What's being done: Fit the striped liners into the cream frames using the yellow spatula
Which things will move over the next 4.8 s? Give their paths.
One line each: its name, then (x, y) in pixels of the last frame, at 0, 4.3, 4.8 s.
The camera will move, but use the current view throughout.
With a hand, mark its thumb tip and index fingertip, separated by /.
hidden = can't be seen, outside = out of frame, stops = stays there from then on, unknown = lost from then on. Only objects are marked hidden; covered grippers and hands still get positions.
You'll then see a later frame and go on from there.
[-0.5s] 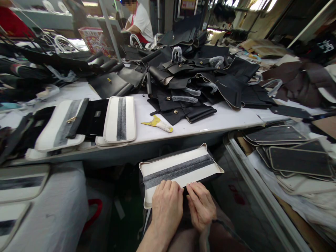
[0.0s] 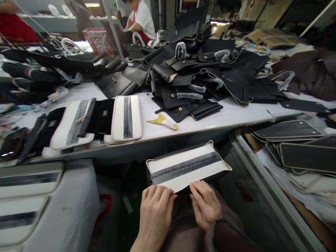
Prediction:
cream striped liner in black bag shell: (186, 167) (200, 165) (200, 163)
left hand: (172, 194)/(174, 197) (252, 164)/(237, 173) (249, 167)/(231, 173)

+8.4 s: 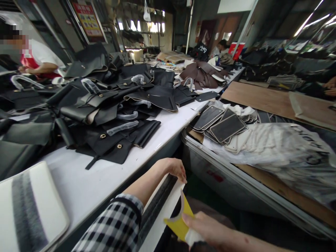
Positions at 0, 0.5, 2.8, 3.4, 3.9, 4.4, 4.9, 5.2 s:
cream striped liner in black bag shell: (158, 209) (159, 205) (156, 204) (159, 202) (158, 198) (157, 198) stops
yellow spatula with wrapped handle: (188, 226) (194, 188) hidden (169, 153) (167, 157) (169, 158) (172, 160) (173, 162)
left hand: (185, 185)/(185, 181) (181, 181)/(184, 179) (160, 167)/(163, 163) (163, 169)/(156, 161) (162, 168)/(162, 173) stops
right hand: (182, 208)/(186, 234) (185, 180)/(183, 179) unknown

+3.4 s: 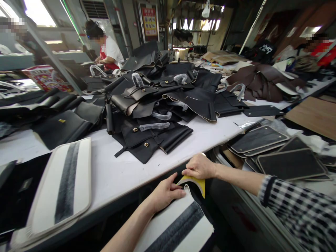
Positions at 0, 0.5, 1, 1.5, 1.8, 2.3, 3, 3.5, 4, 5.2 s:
cream striped liner in black bag shell: (172, 233) (174, 231) (173, 231) (173, 233) (171, 232) (160, 248) (159, 246) outside outside outside
yellow spatula with wrapped handle: (197, 175) (193, 178) (195, 180) (198, 185) (199, 188) (199, 199) (203, 193) (186, 189) (124, 228) outside
left hand: (186, 193)/(178, 174) (186, 193)/(184, 197) (185, 191)/(182, 196) (185, 191)/(184, 196) (185, 191)/(182, 198) (181, 186)/(185, 192) (184, 193)/(186, 193) (152, 203)/(148, 203) (104, 247)/(119, 241) outside
right hand: (183, 173)/(195, 175) (179, 178)/(189, 177) (179, 178)/(190, 178) (181, 177)/(191, 179) (180, 179)/(189, 183) (182, 186)/(191, 192) (192, 177)/(196, 187) (172, 181)/(173, 181) (95, 235)/(120, 226) outside

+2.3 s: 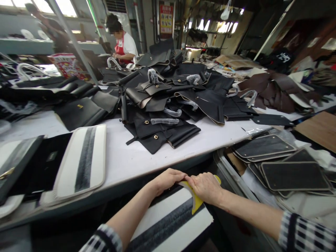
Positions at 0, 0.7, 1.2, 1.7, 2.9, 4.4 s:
cream striped liner in black bag shell: (164, 225) (163, 225) (160, 231) (155, 232) (137, 245) (140, 245)
yellow spatula with wrapped handle: (201, 192) (205, 187) (191, 181) (133, 205) (107, 221) (124, 218)
left hand: (187, 177)/(190, 183) (189, 183)/(190, 184) (160, 187)/(156, 188) (115, 219)/(127, 217) outside/(92, 239) (94, 239)/(106, 223)
right hand: (187, 178)/(194, 185) (197, 171)/(199, 181) (178, 172)/(178, 173) (109, 207)/(128, 204) (75, 246)/(103, 223) (100, 231)/(123, 218)

